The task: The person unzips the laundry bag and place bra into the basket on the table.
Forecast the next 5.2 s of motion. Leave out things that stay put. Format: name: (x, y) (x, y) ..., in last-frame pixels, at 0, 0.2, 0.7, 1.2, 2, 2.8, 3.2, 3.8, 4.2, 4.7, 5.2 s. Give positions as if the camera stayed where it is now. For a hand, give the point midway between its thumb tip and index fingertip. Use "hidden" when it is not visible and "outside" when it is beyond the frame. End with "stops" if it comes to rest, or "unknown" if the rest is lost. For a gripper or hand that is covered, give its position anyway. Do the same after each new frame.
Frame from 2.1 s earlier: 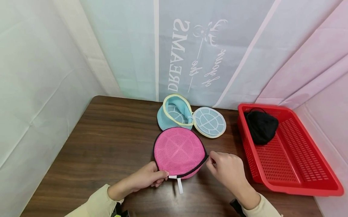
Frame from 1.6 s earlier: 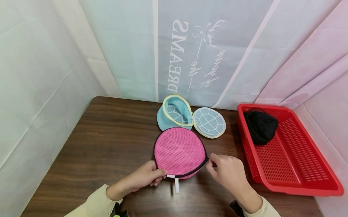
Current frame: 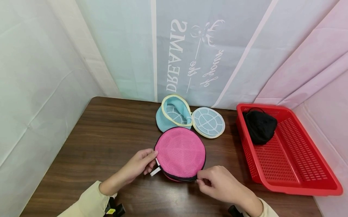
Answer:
left hand: (158, 159) (158, 157) (158, 158) (162, 168) (170, 178) (169, 177) (170, 178) (170, 179) (168, 179) stops
right hand: (205, 186) (203, 187) (197, 188) (195, 189) (186, 189) (182, 187) (185, 186) (190, 186) (197, 185) (205, 181) (211, 177)

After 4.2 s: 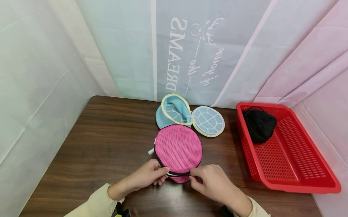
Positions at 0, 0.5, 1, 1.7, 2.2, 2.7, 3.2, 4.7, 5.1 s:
left hand: (168, 178) (167, 178) (167, 178) (165, 178) (165, 177) (165, 174) (164, 171) (160, 163) (164, 169)
right hand: (197, 183) (205, 180) (211, 176) (215, 161) (215, 155) (216, 157) (215, 163) (206, 180) (200, 183)

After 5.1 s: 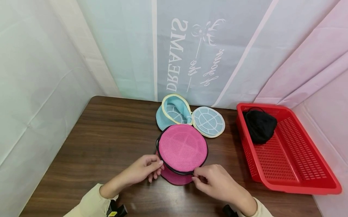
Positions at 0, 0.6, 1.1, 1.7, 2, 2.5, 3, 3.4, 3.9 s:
left hand: (164, 169) (172, 174) (175, 175) (176, 175) (175, 175) (174, 175) (173, 175) stops
right hand: (200, 183) (191, 186) (191, 187) (191, 187) (192, 186) (196, 184) (205, 180) (213, 173) (219, 162)

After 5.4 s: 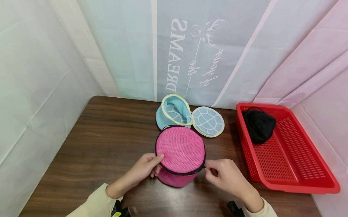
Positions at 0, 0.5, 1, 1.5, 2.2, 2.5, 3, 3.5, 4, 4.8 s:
left hand: (164, 164) (163, 164) (166, 174) (169, 187) (167, 176) (167, 176) (170, 180) (169, 179) stops
right hand: (213, 175) (209, 179) (202, 182) (197, 183) (196, 187) (193, 187) (191, 187) (193, 188) (193, 186) (203, 182)

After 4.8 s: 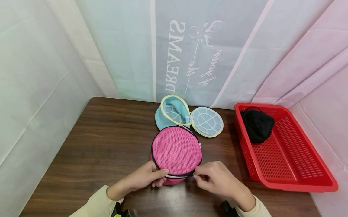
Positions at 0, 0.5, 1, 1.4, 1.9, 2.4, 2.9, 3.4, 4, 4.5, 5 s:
left hand: (167, 180) (165, 180) (164, 180) (165, 180) (165, 178) (165, 177) (157, 157) (157, 155) (157, 157) (161, 160) (163, 160)
right hand: (202, 182) (209, 177) (213, 172) (214, 168) (212, 166) (212, 166) (212, 166) (209, 162) (184, 171) (174, 175) (170, 175)

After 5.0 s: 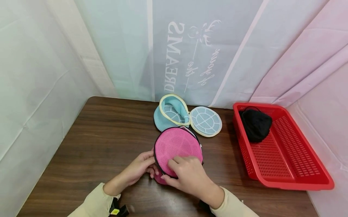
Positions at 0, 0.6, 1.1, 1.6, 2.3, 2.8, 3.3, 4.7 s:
pink mesh laundry bag: (177, 155) (176, 155) (175, 155) (175, 155) (176, 155) (176, 155) (179, 153) (184, 155)
left hand: (163, 161) (164, 163) (164, 165) (163, 165) (160, 164) (159, 163) (157, 162) (155, 160)
right hand: (170, 177) (171, 177) (171, 176) (173, 177) (182, 170) (198, 161) (218, 153) (241, 156)

